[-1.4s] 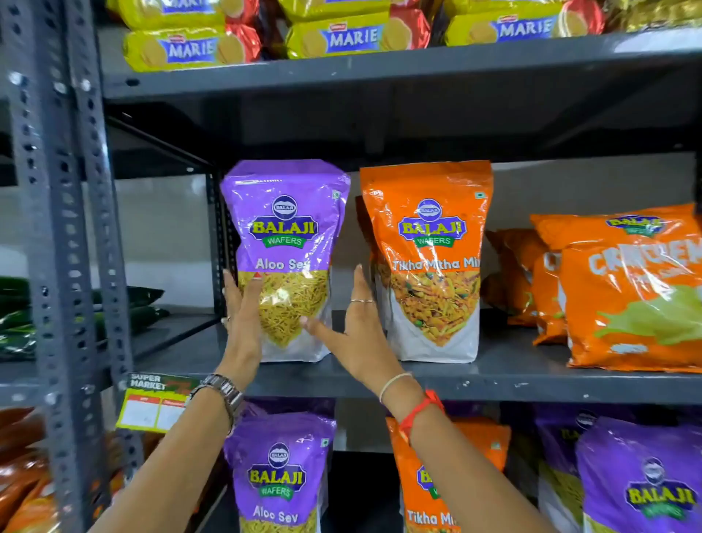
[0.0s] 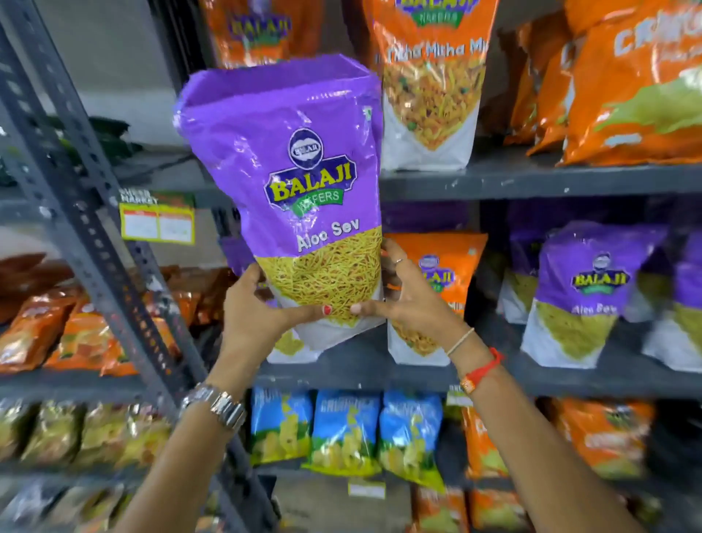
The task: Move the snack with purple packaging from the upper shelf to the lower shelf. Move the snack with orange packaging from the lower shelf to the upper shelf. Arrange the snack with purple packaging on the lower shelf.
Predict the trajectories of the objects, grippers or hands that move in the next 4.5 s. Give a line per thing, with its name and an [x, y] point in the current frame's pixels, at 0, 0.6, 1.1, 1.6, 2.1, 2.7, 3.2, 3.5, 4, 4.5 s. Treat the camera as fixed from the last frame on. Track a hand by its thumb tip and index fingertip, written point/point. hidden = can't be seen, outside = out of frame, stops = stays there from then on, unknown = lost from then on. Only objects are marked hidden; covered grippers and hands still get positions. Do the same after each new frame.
purple Balaji Aloo Sev pouch: [305, 207] [327, 313] [349, 283] [330, 266] stops
orange Balaji Tikha Mitha Mix pouch: [433, 290] [433, 290] [433, 290] [427, 286] [432, 287] [348, 153] [246, 28] [243, 58] [245, 62] [251, 125]
left hand: [328, 309]/[291, 272] [351, 382]/[316, 377] [365, 344]/[318, 332] [421, 330]/[386, 306] [417, 334]/[400, 313] [332, 226]/[319, 206] [234, 80]/[226, 83] [226, 94]/[222, 95] [229, 99]/[204, 97] [290, 288]/[280, 276]
right hand: [352, 309]/[362, 247] [362, 379]/[363, 339] [398, 345]/[402, 326] [418, 336]/[449, 315] [436, 344]/[457, 329] [366, 251]/[396, 214] [261, 99]/[289, 78] [247, 109]/[276, 101] [266, 126]/[295, 87] [370, 300]/[372, 280]

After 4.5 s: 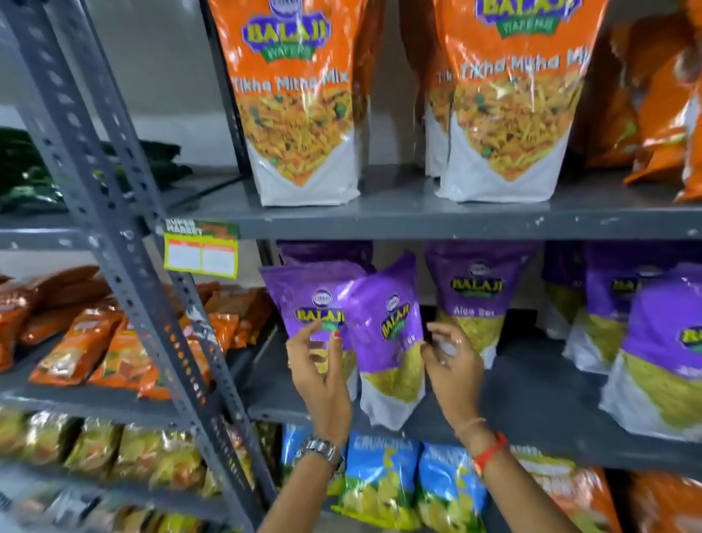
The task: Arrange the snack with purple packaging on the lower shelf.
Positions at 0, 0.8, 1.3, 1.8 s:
purple Balaji Aloo Sev pouch: [389, 342] [416, 339] [496, 330] [504, 332]
left hand: [335, 334]/[324, 320] [391, 384]/[389, 363] [452, 368]/[455, 360] [457, 367]/[457, 361]
right hand: [422, 347]/[426, 325] [420, 377]/[429, 357] [491, 373]/[506, 362] [492, 374]/[513, 360]

